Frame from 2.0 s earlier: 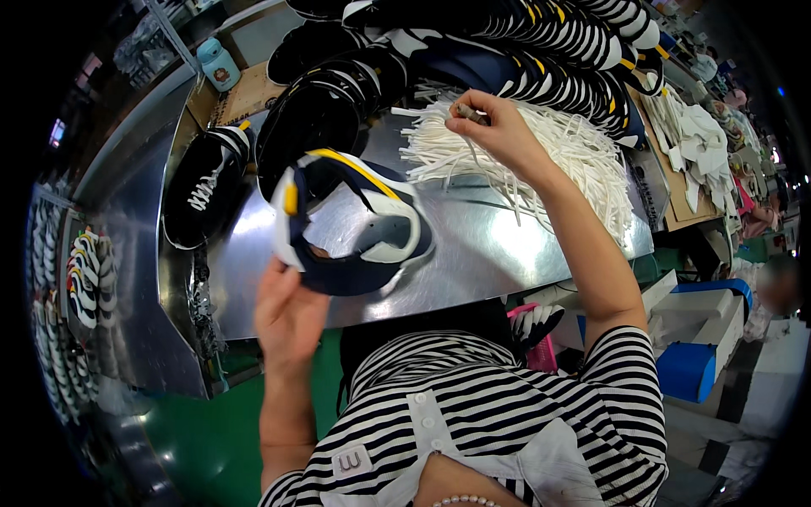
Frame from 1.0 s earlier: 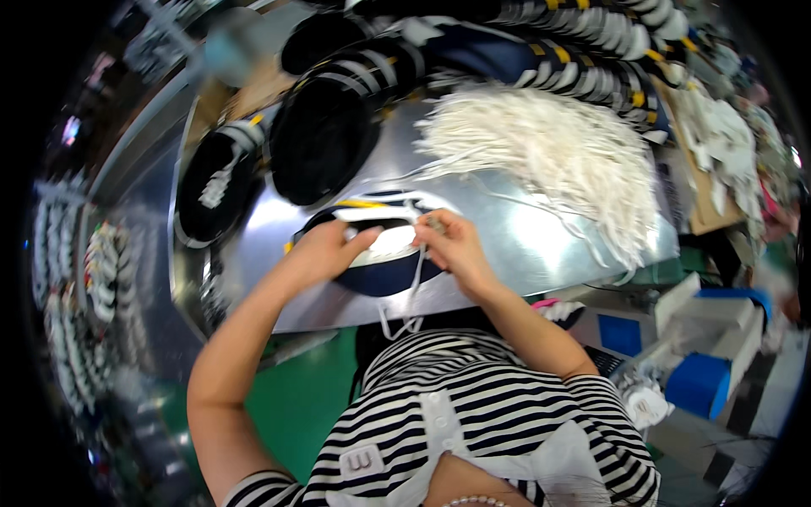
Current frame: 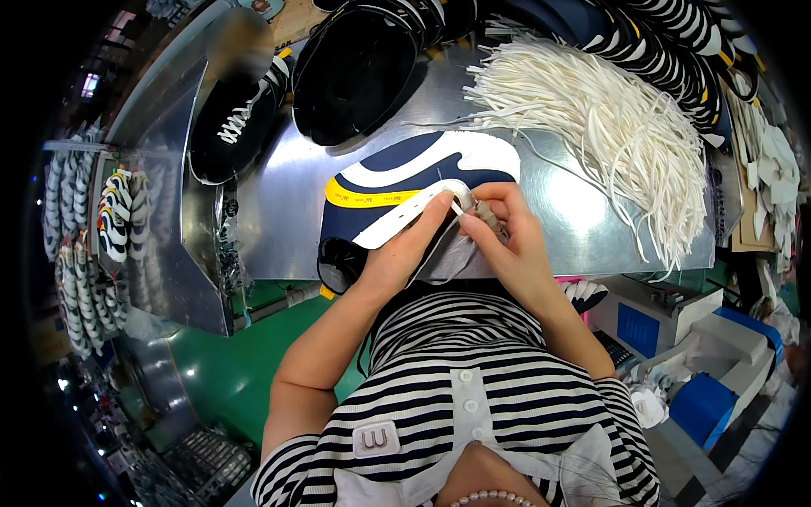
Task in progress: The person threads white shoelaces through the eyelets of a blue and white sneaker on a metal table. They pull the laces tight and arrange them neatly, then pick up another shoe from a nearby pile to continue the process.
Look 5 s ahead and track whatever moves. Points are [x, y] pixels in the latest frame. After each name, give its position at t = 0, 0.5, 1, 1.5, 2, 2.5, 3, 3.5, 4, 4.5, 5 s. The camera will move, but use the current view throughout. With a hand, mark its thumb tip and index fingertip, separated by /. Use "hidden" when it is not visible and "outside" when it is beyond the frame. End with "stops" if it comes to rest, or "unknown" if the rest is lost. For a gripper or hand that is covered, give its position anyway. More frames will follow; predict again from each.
navy and white sneaker upper: [408, 203] [409, 205] [393, 242] [415, 204] [405, 184] [410, 157] [448, 152] [429, 119] [360, 90] [426, 186] [434, 185]
white shoelace: [456, 253] [445, 245] [444, 245] [443, 246] [448, 228] [454, 184] [491, 231] [481, 202] [461, 174] [474, 205] [476, 184]
small lacing awl: [489, 219] [508, 227] [513, 202] [517, 181] [522, 156] [478, 207] [524, 306] [523, 202] [511, 197] [501, 194] [511, 226]
left hand: [443, 199]/[451, 195] [446, 213]/[451, 201] [432, 244]/[438, 213] [438, 225]/[439, 209] [434, 228]/[429, 204] [440, 214]/[435, 197] [461, 202]/[454, 179] [446, 199]/[449, 177] [395, 151]/[384, 128] [448, 220]/[443, 199] [464, 197]/[445, 200]
right hand: [466, 214]/[471, 206] [479, 214]/[479, 210] [453, 229]/[460, 213] [480, 196]/[498, 161] [491, 161]/[500, 149] [453, 214]/[456, 220] [492, 316]/[486, 293] [492, 208]/[475, 196] [521, 329]/[522, 320] [476, 194]/[472, 179] [490, 215]/[494, 213]

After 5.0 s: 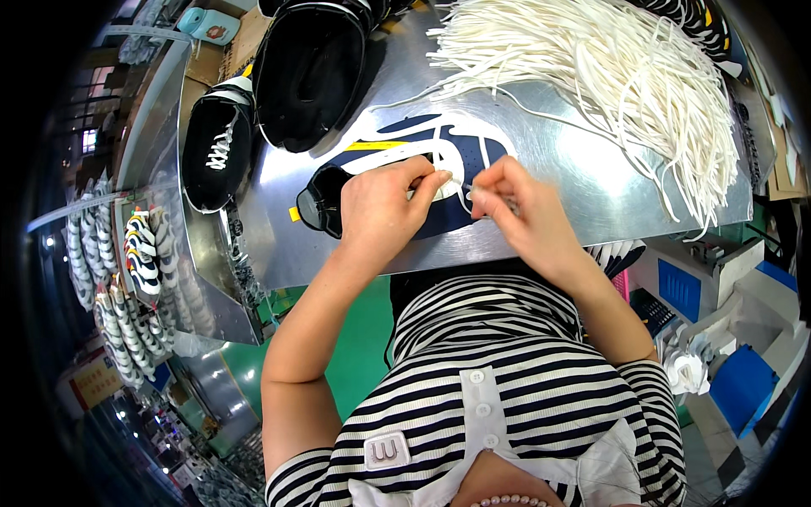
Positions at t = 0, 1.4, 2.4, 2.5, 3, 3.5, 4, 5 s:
navy and white sneaker upper: [405, 171] [374, 209] [430, 168] [434, 156] [427, 163] [435, 169] [449, 175] [442, 177]
white shoelace: [456, 158] [460, 246] [458, 176] [458, 202] [482, 180] [479, 190] [482, 199] [483, 192]
small lacing awl: [504, 200] [524, 177] [568, 156] [578, 132] [523, 139] [500, 161] hidden hidden
left hand: [446, 176]/[428, 182] [449, 224]/[449, 231] [312, 202]/[313, 196] [383, 193]/[381, 189] [433, 167]/[426, 166] [462, 155]/[450, 154] [466, 168]/[462, 178] [459, 171]/[453, 152]
right hand: [475, 192]/[483, 187] [484, 192]/[505, 162] [545, 155]/[559, 150] [561, 134]/[569, 130] [487, 148]/[486, 133] [483, 165]/[495, 145] [485, 172]/[492, 162] [467, 159]/[463, 138]

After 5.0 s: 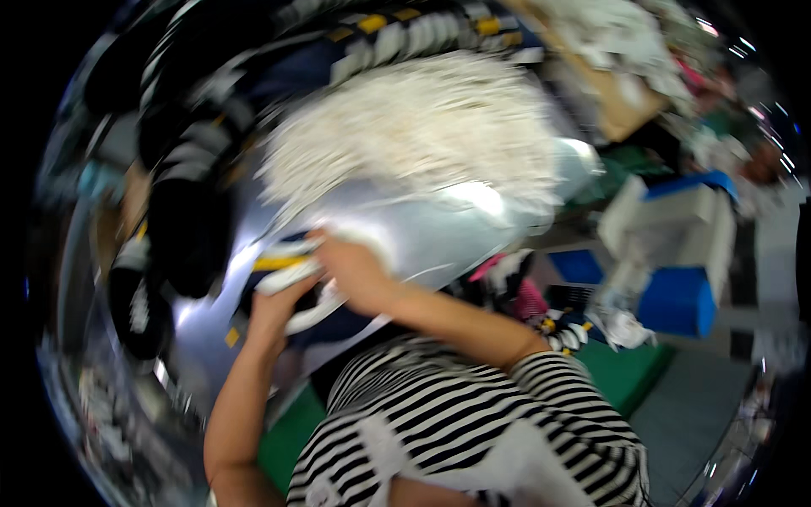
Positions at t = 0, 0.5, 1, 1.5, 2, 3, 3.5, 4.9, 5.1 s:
navy and white sneaker upper: [308, 286] [323, 290] [314, 285] [318, 285] [310, 293] [307, 284] [307, 305] [303, 301] [306, 309]
white shoelace: [322, 294] [310, 294] [330, 279] [340, 281] [333, 290] [325, 275] [339, 313] hidden [329, 311]
small lacing awl: hidden [333, 230] [328, 229] [328, 224] [336, 213] [336, 271] [337, 298] [317, 319] [333, 308]
left hand: [317, 278]/[310, 263] [236, 364]/[244, 354] [317, 289]/[309, 276] [326, 273]/[321, 264] [321, 333]/[314, 326] [337, 315]/[321, 302] [340, 331]/[324, 331] [319, 316]/[296, 295] [311, 310]/[285, 292]
right hand: [323, 264]/[314, 248] [332, 239]/[333, 222] [328, 238]/[329, 221] [330, 235]/[332, 218] [339, 225]/[338, 208] [337, 296]/[343, 286] [343, 303]/[330, 294] [321, 298]/[322, 287] [332, 293]/[328, 278]

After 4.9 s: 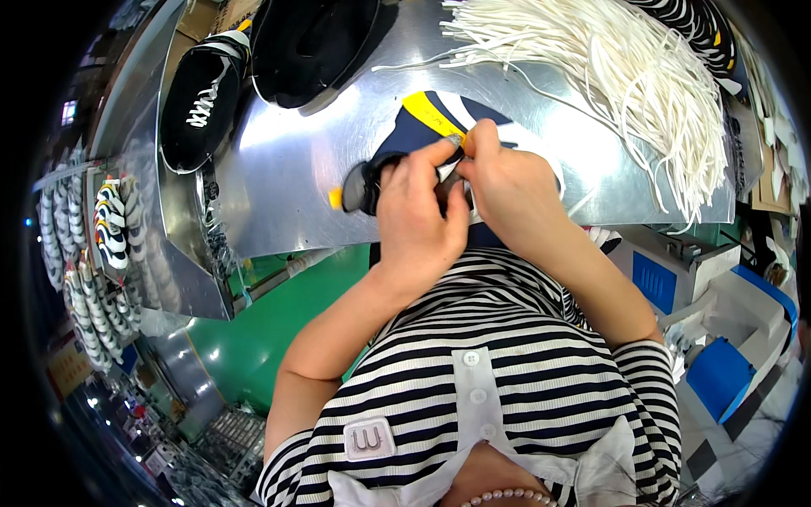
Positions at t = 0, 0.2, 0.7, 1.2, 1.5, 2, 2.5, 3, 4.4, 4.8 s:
navy and white sneaker upper: [444, 155] [443, 166] [448, 153] [425, 100] [439, 100] [432, 134] [430, 135] [441, 138] [428, 159] [431, 165]
white shoelace: hidden [468, 181] [478, 153] [463, 116] [486, 123] [470, 139] [474, 138] [476, 143] [470, 208] [477, 184]
small lacing awl: [449, 184] [473, 181] [529, 178] [562, 253] [521, 201] [510, 136] [520, 158] [526, 190] [458, 191] [517, 124]
left hand: [451, 182]/[439, 145] [443, 171]/[422, 135] [438, 184]/[410, 135] [449, 138]/[435, 123] [462, 154]/[452, 132] [464, 165]/[453, 148] [470, 163]/[446, 149] [471, 174]/[449, 160] [453, 209]/[452, 204] [457, 210]/[456, 208]
right hand: [465, 164]/[477, 151] [486, 164]/[491, 145] [513, 188]/[527, 165] [531, 245]/[525, 231] [482, 216]/[481, 213] [484, 137]/[482, 126] [498, 153]/[511, 137] [496, 177]/[506, 177] [485, 188]/[465, 171] [505, 124]/[501, 103]

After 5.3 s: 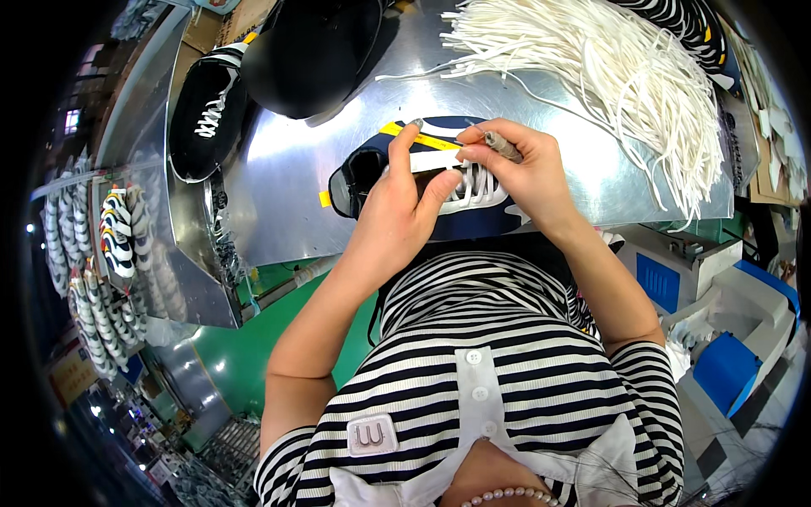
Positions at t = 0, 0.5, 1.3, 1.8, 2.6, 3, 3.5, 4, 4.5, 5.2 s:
navy and white sneaker upper: [433, 177] [427, 178] [431, 182] [433, 171] [441, 160] [434, 168] [427, 164] [427, 162] [438, 187] [442, 163]
white shoelace: [471, 185] [471, 182] [465, 189] [455, 171] [460, 158] [461, 169] [448, 155] [452, 157] [468, 186] [479, 171]
small lacing awl: [501, 146] [516, 171] [507, 171] [501, 171] [466, 227] [495, 206] [481, 171] [499, 209] [492, 132] [517, 142]
left hand: [455, 179]/[416, 138] [453, 173]/[422, 141] [435, 178]/[417, 140] [445, 175]/[418, 129] [437, 136]/[419, 114] [434, 214]/[423, 188] [446, 201]/[427, 182] [449, 209]/[445, 187] [454, 230]/[442, 218] [410, 257]/[381, 221]
right hand: [466, 152]/[464, 140] [494, 166]/[501, 159] [476, 173]/[483, 155] [481, 171]/[469, 151] [453, 233]/[445, 223] [466, 209]/[472, 196] [451, 173]/[455, 163] [468, 201]/[479, 199] [472, 144]/[478, 133] [496, 148]/[494, 140]

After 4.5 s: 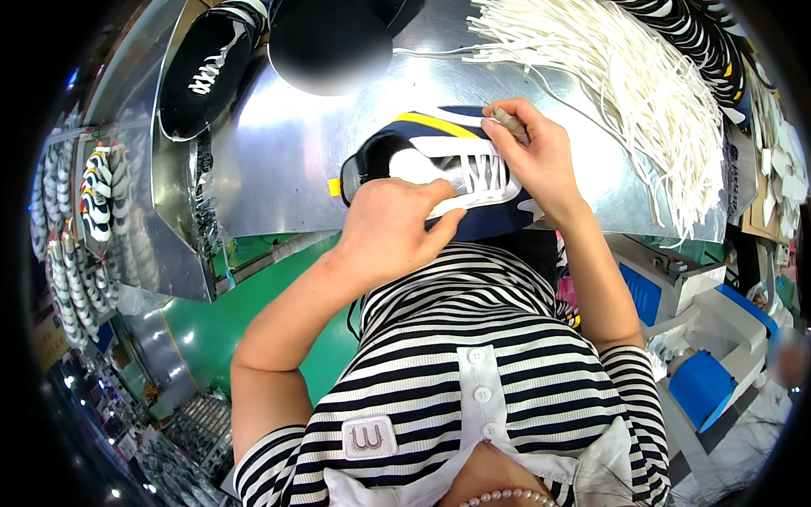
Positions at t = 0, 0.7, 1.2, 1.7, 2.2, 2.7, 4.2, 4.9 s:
navy and white sneaker upper: [446, 171] [451, 147] [180, 132] [216, 53] stops
white shoelace: [479, 174] [490, 160] [178, 142] [214, 52] stops
small lacing awl: [508, 123] [530, 137] [444, 57] [394, 189] [553, 175] [465, 120] hidden hidden
navy and white sneaker upper: hidden [331, 26] [331, 26] [336, 22] [357, 118] [365, 150] [395, 141] [388, 101]
white shoelace: hidden [431, 53] [430, 51] [324, 210] [519, 198] [444, 173] [470, 157] [431, 163]
left hand: [456, 218]/[444, 204] [405, 241]/[378, 200] [234, 80]/[215, 72] [291, 58]/[278, 64] [480, 169]/[485, 129] [401, 101]/[412, 139] [439, 151]/[427, 124] [411, 149]/[406, 134]
right hand: [486, 131]/[493, 122] [508, 140]/[507, 132] [443, 68]/[442, 52] [374, 215]/[359, 197] [532, 187]/[527, 176] [439, 118]/[436, 121] [488, 131]/[482, 116] [486, 106]/[486, 102]

